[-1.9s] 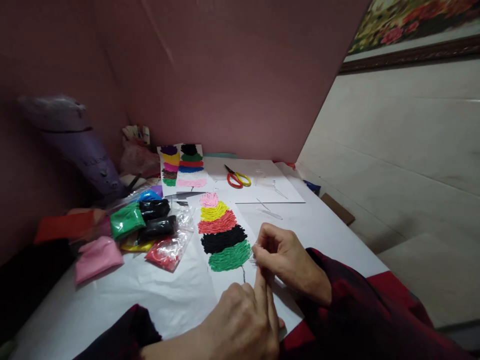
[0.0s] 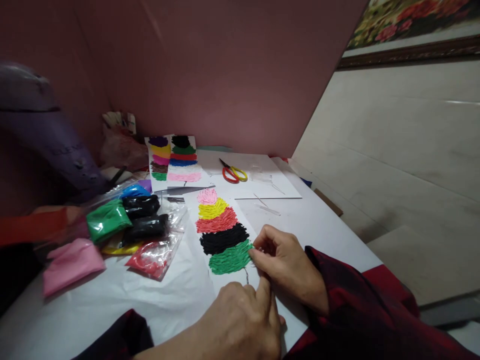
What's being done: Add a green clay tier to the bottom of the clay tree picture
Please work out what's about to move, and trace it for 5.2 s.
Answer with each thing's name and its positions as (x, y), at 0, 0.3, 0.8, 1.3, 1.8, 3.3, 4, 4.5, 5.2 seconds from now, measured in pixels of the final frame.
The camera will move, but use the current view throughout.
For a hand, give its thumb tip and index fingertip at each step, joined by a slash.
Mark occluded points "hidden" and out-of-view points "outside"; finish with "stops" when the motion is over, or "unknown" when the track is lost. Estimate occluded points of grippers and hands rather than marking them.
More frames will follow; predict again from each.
thin clay sculpting needle: (248, 250) (251, 247) (255, 245) (249, 245) (245, 249) (253, 244) (255, 243) (256, 239) (252, 243)
left hand: (274, 314)/(272, 308) (276, 313)/(272, 303) (277, 312)/(273, 297) (277, 311)/(274, 304) (272, 314)/(271, 319) (276, 313)/(274, 300) stops
right hand: (255, 252)/(257, 254) (257, 249)/(259, 251) (263, 246)/(266, 247) (253, 246)/(257, 249) (250, 252)/(253, 253) (258, 244)/(262, 247) (260, 244)/(264, 246) (261, 241)/(265, 243) (259, 245)/(261, 248)

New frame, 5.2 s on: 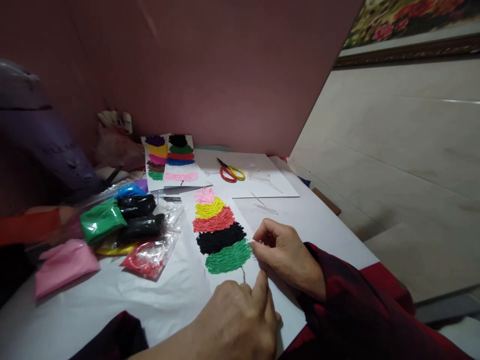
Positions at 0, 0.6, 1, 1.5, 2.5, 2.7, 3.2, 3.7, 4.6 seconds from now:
thin clay sculpting needle: (248, 242) (253, 231) (255, 206) (251, 226) (241, 237) (241, 237) (244, 236) (248, 232) (246, 233)
left hand: (272, 311)/(271, 297) (274, 309)/(272, 296) (277, 311)/(271, 296) (263, 314)/(267, 312) (272, 307)/(266, 303) (273, 309)/(269, 298) (276, 308)/(272, 292) (273, 310)/(269, 298) (272, 308)/(269, 300)
right hand: (256, 244)/(258, 247) (256, 230)/(262, 235) (256, 211)/(257, 209) (254, 228)/(254, 225) (247, 236)/(249, 240) (247, 237)/(251, 240) (249, 236)/(251, 240) (254, 232)/(256, 234) (252, 232)/(254, 236)

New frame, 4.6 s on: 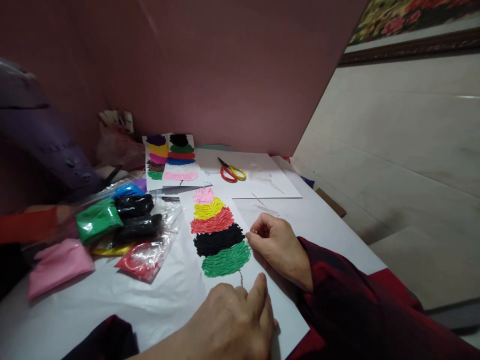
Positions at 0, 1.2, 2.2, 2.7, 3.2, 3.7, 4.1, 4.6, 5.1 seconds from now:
thin clay sculpting needle: (245, 235) (250, 223) (244, 240) (248, 236) (245, 237) (255, 218) (276, 185) (265, 185) (262, 180)
left hand: (270, 316)/(268, 307) (271, 314)/(269, 303) (270, 314)/(266, 308) (269, 314)/(267, 309) (267, 314)/(263, 317) (268, 318)/(268, 312) (274, 318)/(269, 309) (267, 318)/(264, 314) (268, 306)/(264, 308)
right hand: (251, 235)/(253, 238) (252, 222)/(260, 226) (249, 240)/(251, 244) (253, 237)/(254, 240) (252, 239)/(253, 242) (256, 219)/(263, 222) (280, 188)/(278, 187) (270, 187)/(268, 188) (267, 181)/(263, 183)

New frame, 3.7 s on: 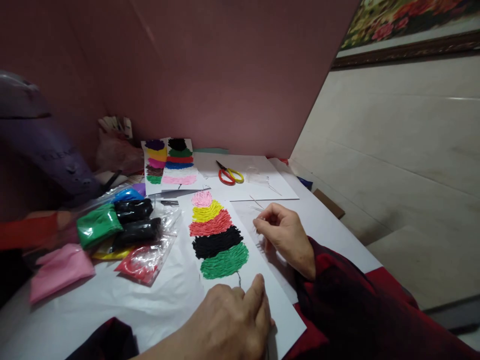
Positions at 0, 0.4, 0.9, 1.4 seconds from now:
thin clay sculpting needle: (252, 220) (273, 187) (262, 187) (259, 183)
left hand: (265, 318)/(266, 312) (271, 318)/(266, 309) (265, 318)/(262, 314) (266, 306)/(262, 308)
right hand: (253, 220)/(260, 223) (276, 190)/(274, 189) (267, 189)/(265, 190) (264, 183)/(260, 185)

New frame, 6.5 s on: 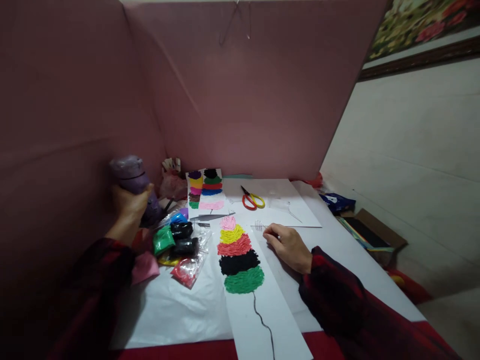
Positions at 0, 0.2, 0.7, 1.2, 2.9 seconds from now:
purple thermos lid: (128, 167) (128, 167) (127, 164) (185, 170) (263, 210)
thin clay sculpting needle: (261, 232) (261, 232) (261, 232) (261, 232) (269, 223)
right hand: (267, 234)/(266, 239) (267, 234)/(265, 238) (267, 234)/(265, 238) (266, 233)/(265, 239) (275, 221)/(274, 226)

